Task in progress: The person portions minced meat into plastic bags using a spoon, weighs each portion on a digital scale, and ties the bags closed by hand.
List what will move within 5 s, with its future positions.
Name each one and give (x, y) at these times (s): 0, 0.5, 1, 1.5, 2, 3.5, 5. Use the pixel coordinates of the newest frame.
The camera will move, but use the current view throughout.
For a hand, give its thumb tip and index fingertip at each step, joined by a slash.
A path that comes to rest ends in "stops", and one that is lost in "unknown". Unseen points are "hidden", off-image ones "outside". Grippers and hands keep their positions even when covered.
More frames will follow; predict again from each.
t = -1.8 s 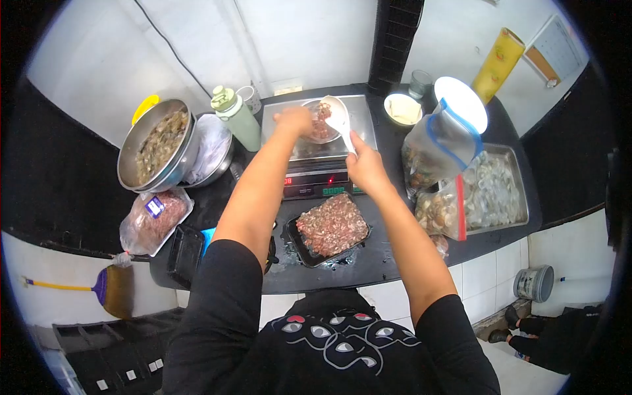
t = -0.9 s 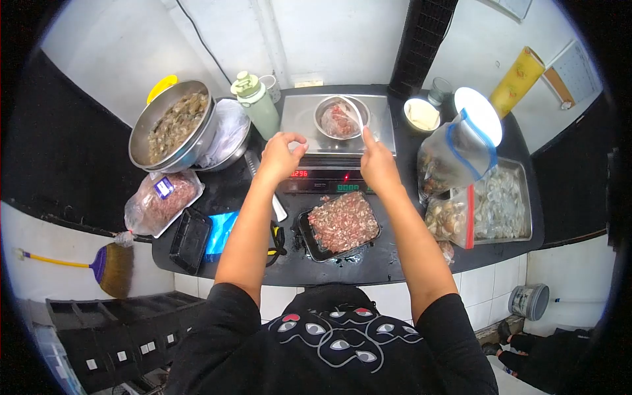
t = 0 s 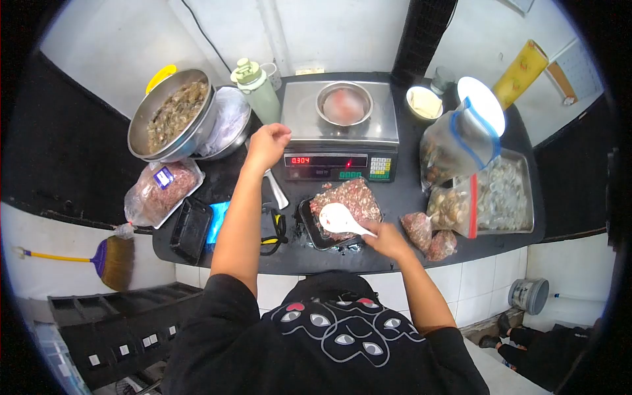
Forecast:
left hand: (289, 140)/(288, 135) (325, 186)/(330, 186) (322, 181)/(322, 180) (325, 108)/(320, 103) (328, 104)/(317, 95) (334, 97)/(331, 93) (339, 95)/(336, 97)
right hand: (367, 238)/(361, 223) (372, 237)/(366, 226) (371, 208)/(367, 198) (340, 85)/(339, 81) (333, 94)/(326, 82) (345, 98)/(343, 87) (348, 93)/(347, 88)

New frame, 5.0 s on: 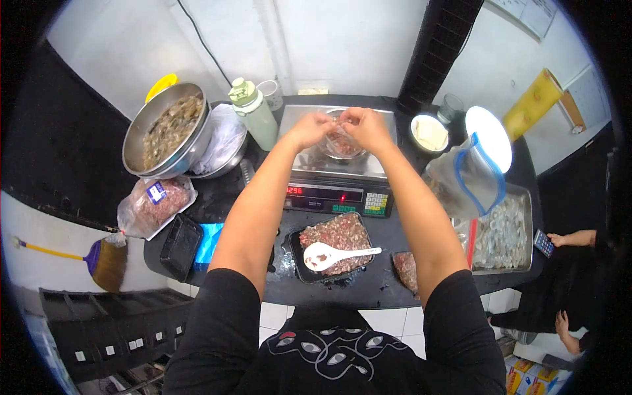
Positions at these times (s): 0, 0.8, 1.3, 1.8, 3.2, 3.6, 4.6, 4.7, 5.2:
left hand: (336, 126)/(333, 128) (305, 117)/(303, 114) (261, 184)/(260, 181) (330, 201)/(333, 190) (281, 137)/(277, 132) (258, 153)/(254, 149) (309, 142)/(329, 137) (316, 139)/(335, 133) (311, 145)/(322, 136)
right hand: (346, 125)/(345, 119) (386, 170)/(387, 161) (371, 216)/(372, 207) (339, 205)/(341, 195) (380, 218)/(384, 211) (370, 219)/(374, 212) (359, 148)/(347, 140) (355, 144)/(338, 137) (358, 128)/(352, 127)

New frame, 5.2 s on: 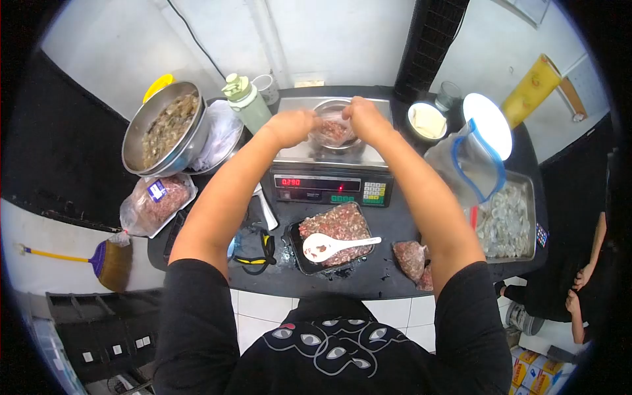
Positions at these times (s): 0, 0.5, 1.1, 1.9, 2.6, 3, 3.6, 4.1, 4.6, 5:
small clear bag of minced meat: (333, 129) (339, 121) (342, 136) (362, 326) (381, 302) (370, 324) (359, 337) (350, 346) (360, 333) (354, 327)
left hand: (305, 136)/(316, 126) (308, 112)/(307, 111) (300, 89)/(300, 98) (362, 334)/(365, 330) (362, 307)/(358, 298) (377, 322)/(376, 312) (376, 335)/(385, 304) (373, 348)/(383, 316) (372, 319)/(381, 307) (365, 329)/(369, 314)
right hand: (352, 118)/(346, 117) (370, 114)/(369, 111) (390, 100)/(408, 99) (410, 352)/(416, 353) (402, 317)/(408, 310) (377, 316)/(385, 309) (350, 336)/(359, 323) (339, 337)/(352, 330) (347, 325)/(360, 319) (411, 319)/(409, 316)

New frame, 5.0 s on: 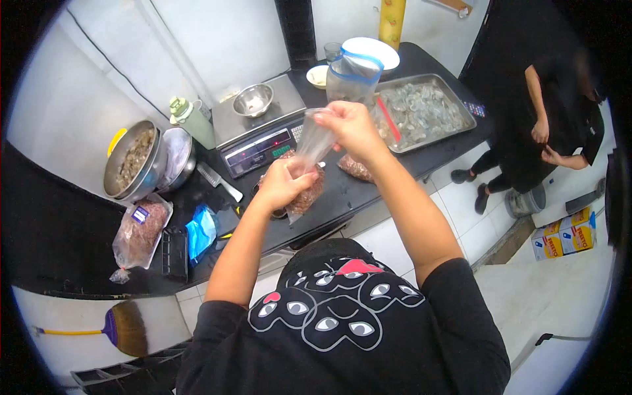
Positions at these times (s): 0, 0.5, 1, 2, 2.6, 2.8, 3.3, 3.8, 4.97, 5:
small clear bag of minced meat: (307, 183) (312, 185) (311, 194) (328, 158) (331, 199) (331, 202) (340, 191) (344, 189) (341, 181) (341, 181)
left hand: (316, 179)/(315, 171) (316, 172)/(317, 164) (323, 175)/(324, 170) (320, 143)/(324, 139) (323, 187)/(326, 181) (321, 187)/(325, 184) (334, 180)/(329, 176) (339, 178)/(342, 176) (212, 214)/(211, 214) (207, 219)/(207, 220)
right hand: (316, 116)/(318, 122) (334, 127)/(336, 129) (328, 176)/(320, 160) (343, 143)/(339, 140) (326, 188)/(326, 183) (327, 191)/(325, 186) (340, 181)/(340, 178) (345, 177)/(347, 177) (358, 146)/(356, 144) (356, 144)/(354, 142)

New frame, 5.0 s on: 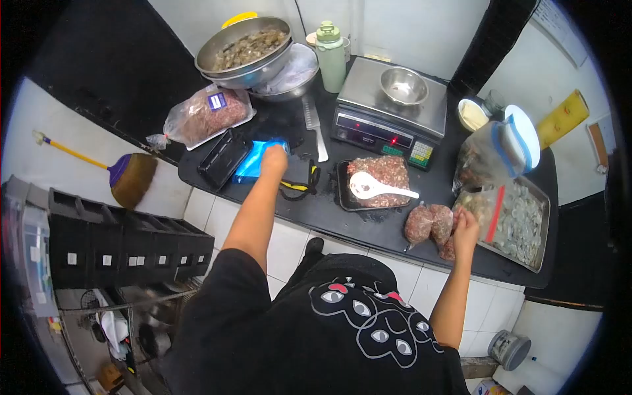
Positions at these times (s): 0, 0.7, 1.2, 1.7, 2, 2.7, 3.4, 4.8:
bunch of empty clear plastic bags: hidden (268, 163) (266, 160) (272, 144) (271, 149) (268, 125) (308, 168) (276, 144)
left hand: (280, 156)/(279, 156) (273, 155)/(269, 156) (270, 158)/(268, 158) (268, 150)/(266, 150) (257, 143)/(256, 143) (247, 118)/(250, 116) (290, 162)/(295, 157) (262, 130)/(263, 133)
right hand: (459, 213)/(458, 208) (407, 132)/(407, 133) (403, 69)/(406, 68) (399, 87)/(396, 87) (400, 78)/(400, 78) (379, 169)/(380, 154) (353, 133)/(349, 142) (338, 275)/(336, 278)

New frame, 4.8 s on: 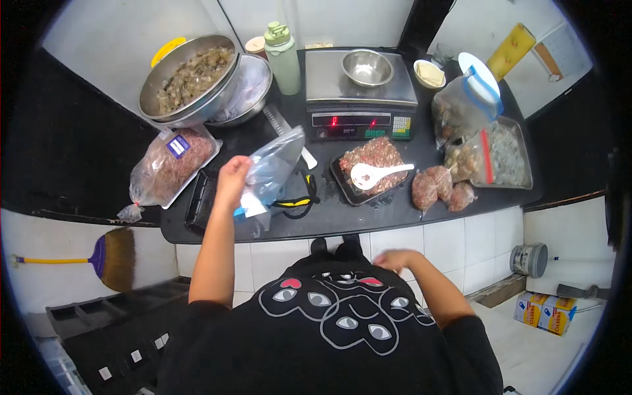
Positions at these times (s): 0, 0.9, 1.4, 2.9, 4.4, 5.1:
bunch of empty clear plastic bags: (271, 170) (300, 167) (245, 186) (230, 150) (238, 157) (238, 157)
single empty clear plastic bag: hidden hidden hidden (257, 129) (271, 155) (306, 167)
left hand: (250, 160)/(252, 163) (272, 155)/(277, 156) (216, 197)/(225, 194) (224, 153)/(213, 135) (248, 158)/(254, 155) (282, 179)/(290, 166)
right hand: (376, 267)/(373, 271) (328, 131)/(325, 121) (272, 145)/(276, 139) (257, 127)/(261, 124) (280, 146)/(282, 150) (328, 171)/(318, 160)

